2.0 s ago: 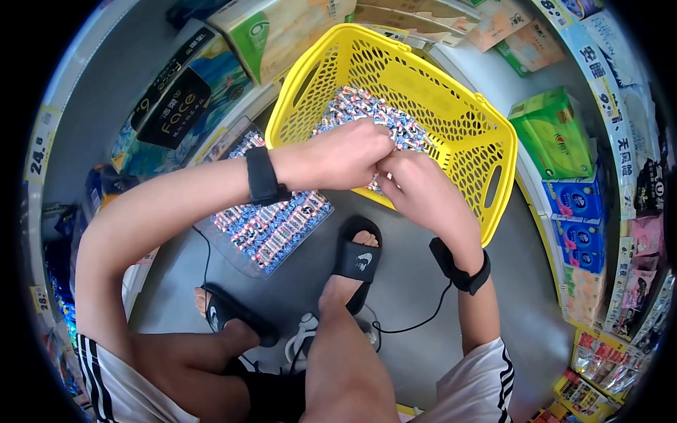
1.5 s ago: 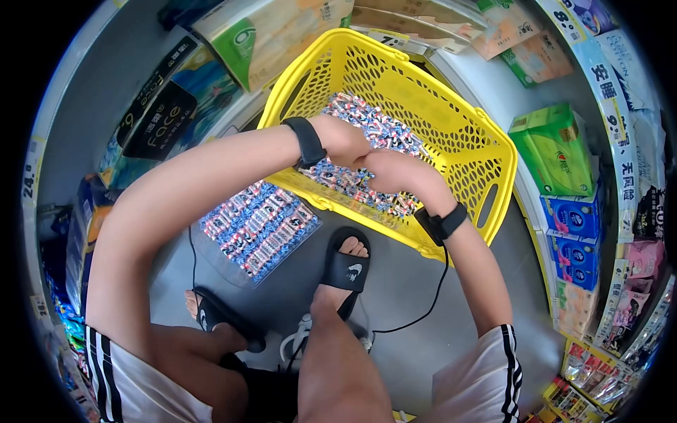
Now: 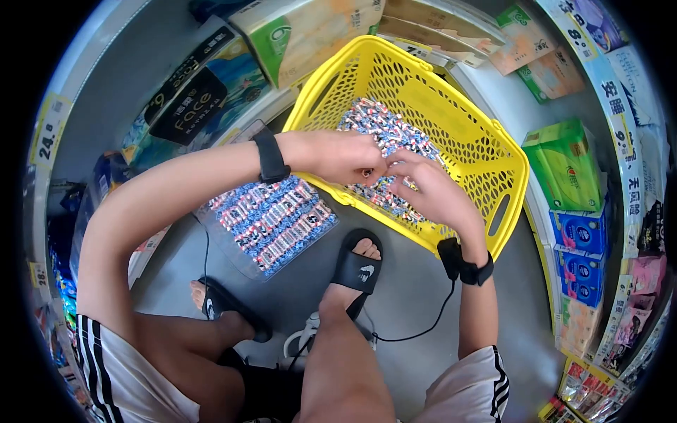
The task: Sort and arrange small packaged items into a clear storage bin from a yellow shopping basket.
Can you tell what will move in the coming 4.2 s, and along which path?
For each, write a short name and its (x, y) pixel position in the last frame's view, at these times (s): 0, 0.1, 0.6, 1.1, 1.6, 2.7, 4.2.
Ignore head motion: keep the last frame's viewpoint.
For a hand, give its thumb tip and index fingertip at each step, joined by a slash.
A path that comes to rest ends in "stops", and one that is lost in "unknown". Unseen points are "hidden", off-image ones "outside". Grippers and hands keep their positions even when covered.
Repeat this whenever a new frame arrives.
small blue-and-white wrapped candies: (368, 172) (365, 172) (328, 197) (290, 231) (270, 223) (263, 224) (265, 230)
left hand: (361, 180)/(360, 178) (362, 178)/(373, 171) (318, 206)/(334, 186) (281, 237)/(287, 224) (259, 227)/(261, 218) (253, 257)/(257, 236) (256, 256)/(260, 233)
right hand: (398, 184)/(385, 177) (394, 180)/(386, 174) (348, 193)/(349, 185) (305, 228)/(309, 227) (274, 231)/(274, 221) (270, 224)/(268, 215) (274, 230)/(269, 220)

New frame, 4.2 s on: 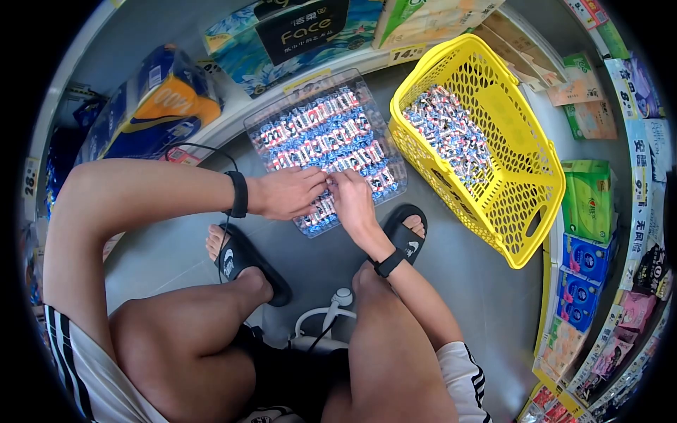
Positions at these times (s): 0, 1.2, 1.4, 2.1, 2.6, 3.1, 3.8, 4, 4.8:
left hand: (313, 208)/(323, 184) (456, 191)/(465, 177) (475, 176)/(480, 165) (472, 141)/(474, 145) (447, 146)/(440, 144) (434, 157)/(429, 150) (436, 159)/(432, 158) (433, 155)/(427, 153) (460, 147)/(462, 144)
right hand: (336, 185)/(334, 173) (469, 191)/(469, 180) (491, 177)/(490, 167) (481, 160)/(473, 150) (462, 178)/(448, 163) (454, 193)/(433, 168) (464, 184)/(433, 164) (462, 189)/(431, 170) (481, 175)/(473, 161)

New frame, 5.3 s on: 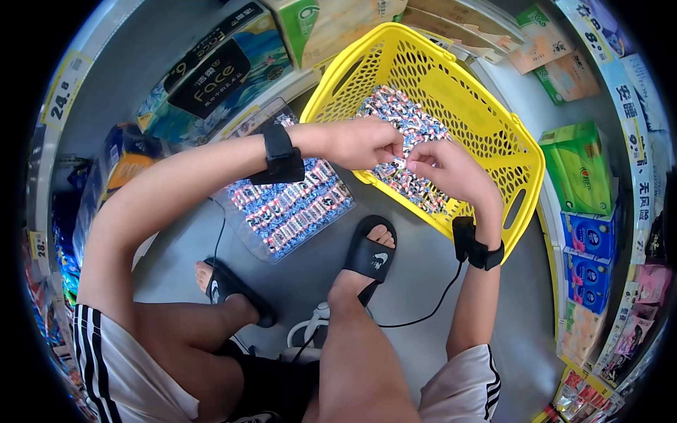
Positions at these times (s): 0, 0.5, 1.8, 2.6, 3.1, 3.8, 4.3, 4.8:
small blue-and-white wrapped candies: (400, 162) (346, 167) (276, 198) (279, 203) (282, 205) (303, 200) hidden hidden
left hand: (389, 157)/(393, 153) (334, 165)/(343, 158) (263, 207)/(267, 202) (262, 212)/(271, 205) (262, 214)/(274, 203) (283, 216)/(296, 202) (353, 204)/(381, 186) (400, 142)/(402, 143)
right hand: (410, 166)/(412, 163) (362, 168)/(364, 166) (294, 210)/(284, 204) (292, 210)/(283, 200) (295, 214)/(284, 204) (314, 218)/(310, 211) (405, 197)/(402, 183) (438, 154)/(435, 151)

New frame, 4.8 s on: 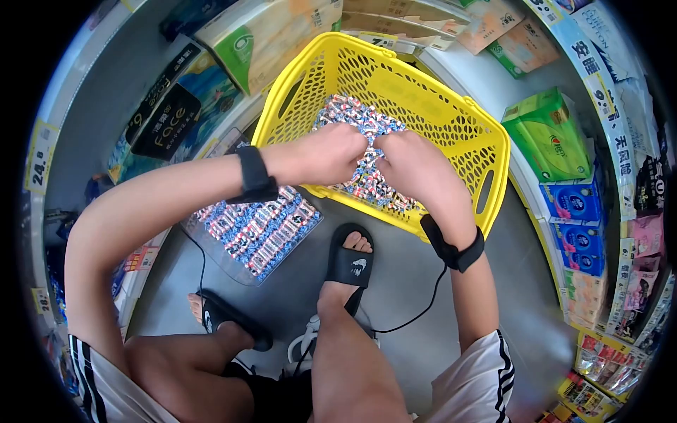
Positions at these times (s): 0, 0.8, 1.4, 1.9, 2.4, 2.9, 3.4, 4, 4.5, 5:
small blue-and-white wrapped candies: hidden hidden hidden (358, 151) (358, 150) (369, 153) (359, 161) (310, 180) (261, 222) (254, 225)
left hand: (349, 150)/(352, 151) (318, 149)/(318, 151) (308, 155)/(318, 155) (323, 169)/(344, 158) (348, 171)/(355, 158) (359, 162)/(363, 146) (351, 162)/(358, 152) (298, 188)/(300, 173) (243, 230)/(247, 222) (235, 242)/(248, 229)
right hand: (389, 154)/(386, 152) (367, 157)/(335, 154) (357, 161)/(330, 152) (369, 161)/(354, 148) (369, 151)/(370, 150) (381, 154)/(383, 152) (371, 163)/(373, 154) (329, 190)/(316, 184) (269, 234)/(261, 229) (267, 225)/(260, 217)

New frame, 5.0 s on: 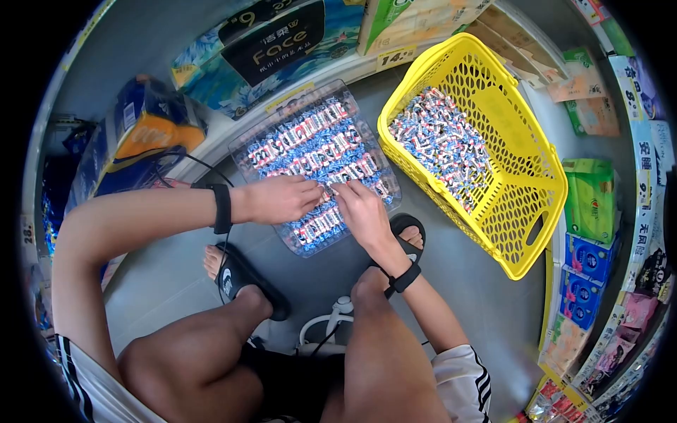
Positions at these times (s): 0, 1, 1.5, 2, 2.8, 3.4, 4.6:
small blue-and-white wrapped candies: (328, 191) (328, 192) (338, 197) (344, 193) (344, 186) (340, 185) hidden
left hand: (299, 204)/(318, 194) (302, 210)/(318, 199) (310, 214)/(325, 202) (323, 210)/(333, 202) (322, 213)/(334, 203) (317, 211)/(333, 200) (488, 164)/(477, 156)
right hand: (343, 196)/(338, 186) (338, 197)/(334, 184) (349, 201)/(337, 185) (354, 195)/(349, 188) (358, 198)/(345, 183) (357, 198)/(344, 180) (482, 169)/(481, 156)

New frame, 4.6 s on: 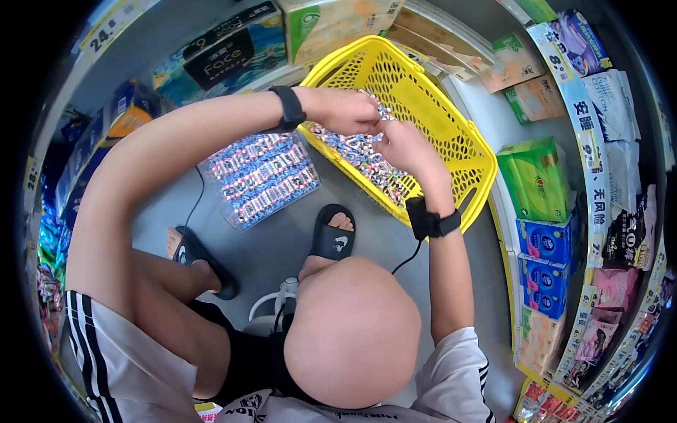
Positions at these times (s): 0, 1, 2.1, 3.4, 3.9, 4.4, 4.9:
small blue-and-white wrapped candies: hidden hidden (382, 134) (276, 157) (264, 161) (264, 173) (260, 174)
left hand: (375, 131)/(369, 128) (367, 130)/(370, 129) (368, 123)/(364, 117) (269, 161)/(281, 148) (243, 170)/(255, 158) (241, 206)/(256, 181) (241, 209)/(253, 182)
right hand: (377, 139)/(378, 130) (390, 145)/(383, 134) (378, 140)/(367, 128) (289, 161)/(286, 159) (263, 177)/(257, 171) (272, 174)/(266, 165) (267, 175)/(267, 163)

